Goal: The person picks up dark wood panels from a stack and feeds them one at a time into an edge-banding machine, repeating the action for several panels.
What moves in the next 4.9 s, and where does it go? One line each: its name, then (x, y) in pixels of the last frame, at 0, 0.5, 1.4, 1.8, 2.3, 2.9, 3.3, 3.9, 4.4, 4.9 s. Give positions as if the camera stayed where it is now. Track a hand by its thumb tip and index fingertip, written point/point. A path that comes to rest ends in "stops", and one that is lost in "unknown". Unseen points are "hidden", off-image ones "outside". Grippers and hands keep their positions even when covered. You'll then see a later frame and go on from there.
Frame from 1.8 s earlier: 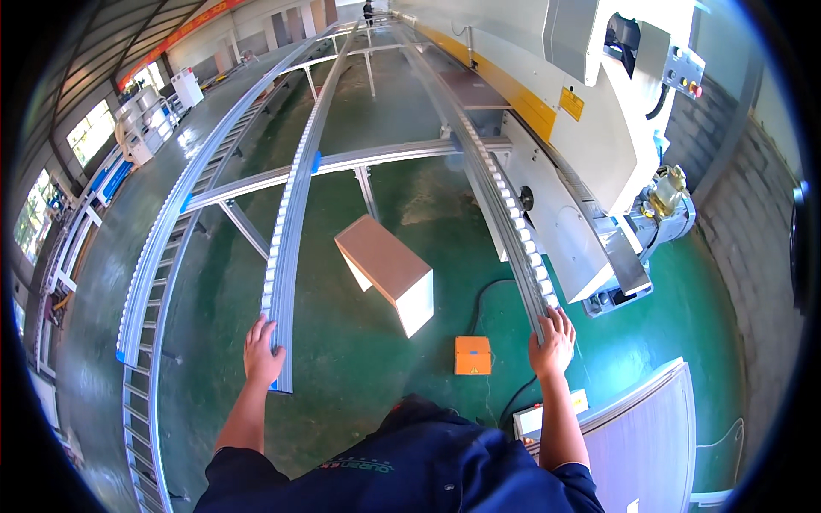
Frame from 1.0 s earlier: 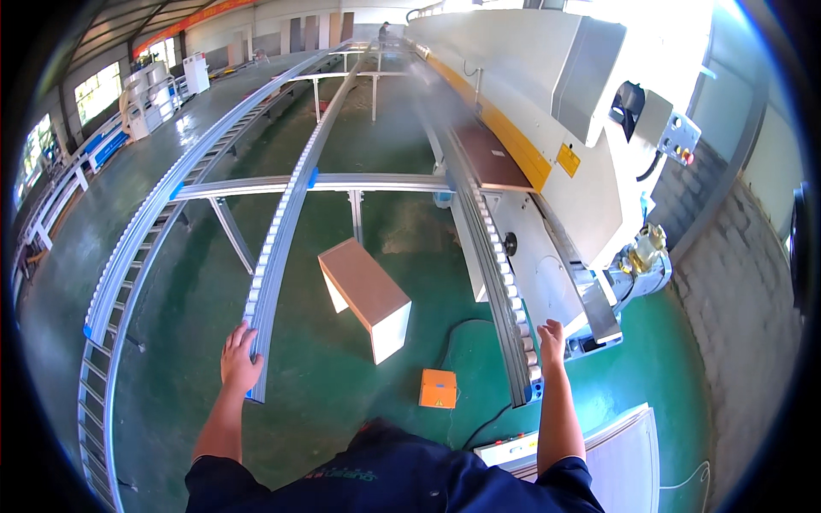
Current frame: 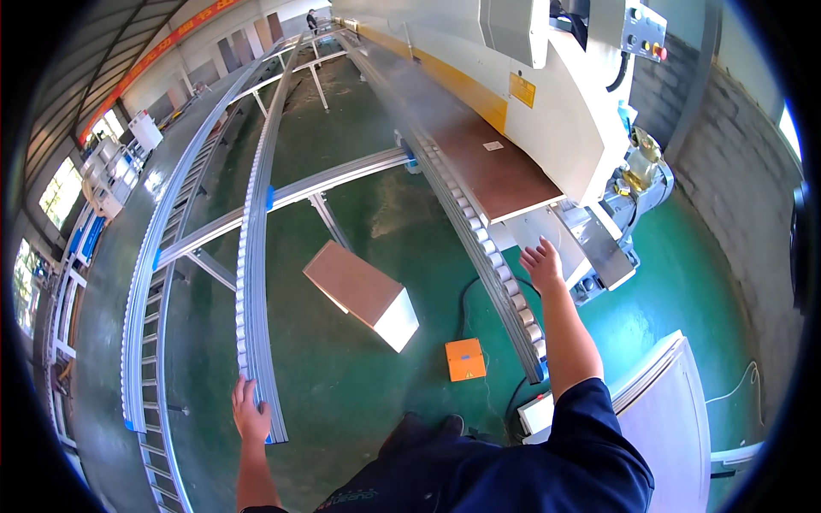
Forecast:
small dark wood panel with white label: (482, 156) (522, 193) (587, 298) (628, 381) outside hidden hidden hidden hidden hidden
left hand: (262, 405)/(254, 384) (259, 407)/(251, 384) (503, 351)/(514, 349) (574, 398)/(583, 392) outside/(621, 503) outside outside unknown
right hand: (544, 238)/(534, 244) (552, 251)/(546, 251) (620, 385)/(617, 382) (609, 463)/(615, 456) outside unknown

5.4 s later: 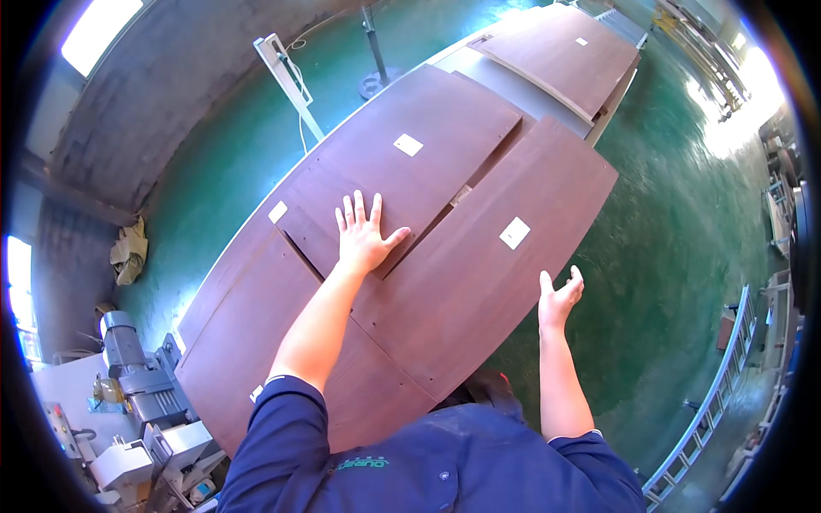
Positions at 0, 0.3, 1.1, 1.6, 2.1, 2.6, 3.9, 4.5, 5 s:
small dark wood panel with white label: (398, 167) (396, 171) (391, 181) (330, 254) stops
right hand: (545, 275)/(573, 266) (536, 268)/(564, 260) (539, 265)/(568, 258) (495, 263)/(515, 241) (274, 465)/(252, 450) (235, 475)/(221, 464) (242, 451)/(226, 433) (239, 457)/(221, 439) (235, 458)/(217, 440)

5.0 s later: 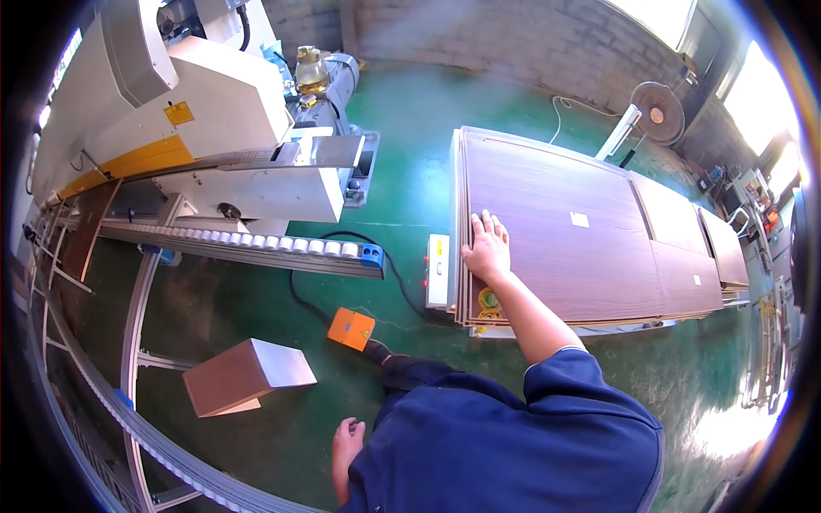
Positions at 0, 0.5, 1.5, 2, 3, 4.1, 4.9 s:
wide dark wood panel with white label: (89, 227) (89, 227) (89, 227) (89, 227) (89, 227) (320, 215) (545, 292)
left hand: (361, 424)/(353, 419) (358, 423)/(350, 419) (381, 420)/(372, 420) (375, 419)/(367, 418) (196, 378)/(212, 373) (223, 369)/(233, 366) (287, 383)/(299, 361)

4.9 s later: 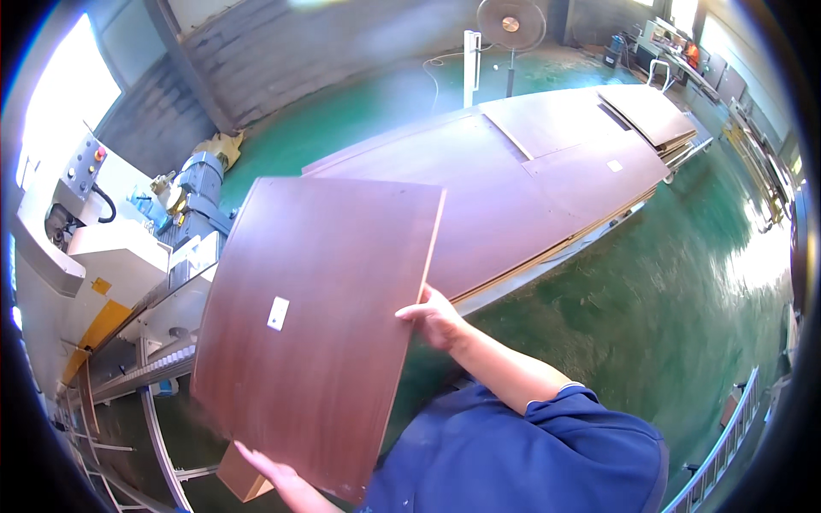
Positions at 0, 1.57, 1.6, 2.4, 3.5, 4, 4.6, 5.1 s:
wide dark wood panel with white label: (308, 321) (607, 127) (604, 128) (592, 133) (497, 124) stops
left hand: (235, 443)/(245, 424) (540, 175)/(513, 165) (540, 176)/(515, 164) (538, 181)/(520, 168) (481, 373)/(474, 375) (431, 430)/(442, 428) (272, 468)/(287, 465) (211, 450)/(228, 440)
right hand: (399, 312)/(398, 287) (640, 186)/(645, 172) (633, 184)/(637, 169) (622, 195)/(623, 182) (462, 228)/(449, 210) (413, 259)/(398, 245) (355, 276)/(346, 269) (267, 342)/(271, 342)

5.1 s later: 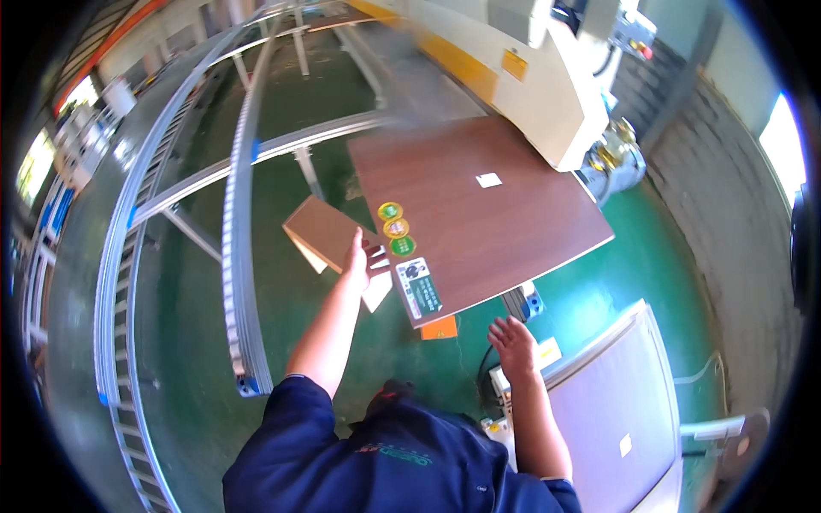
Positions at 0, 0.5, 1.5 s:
dark wood panel with colorful stickers: (475, 205) (498, 263) (512, 296)
left hand: (357, 228)/(370, 242) (382, 258)/(400, 256) (355, 272)/(370, 278)
right hand: (513, 322)/(506, 317) (528, 359)/(529, 357) (594, 350)/(590, 346)

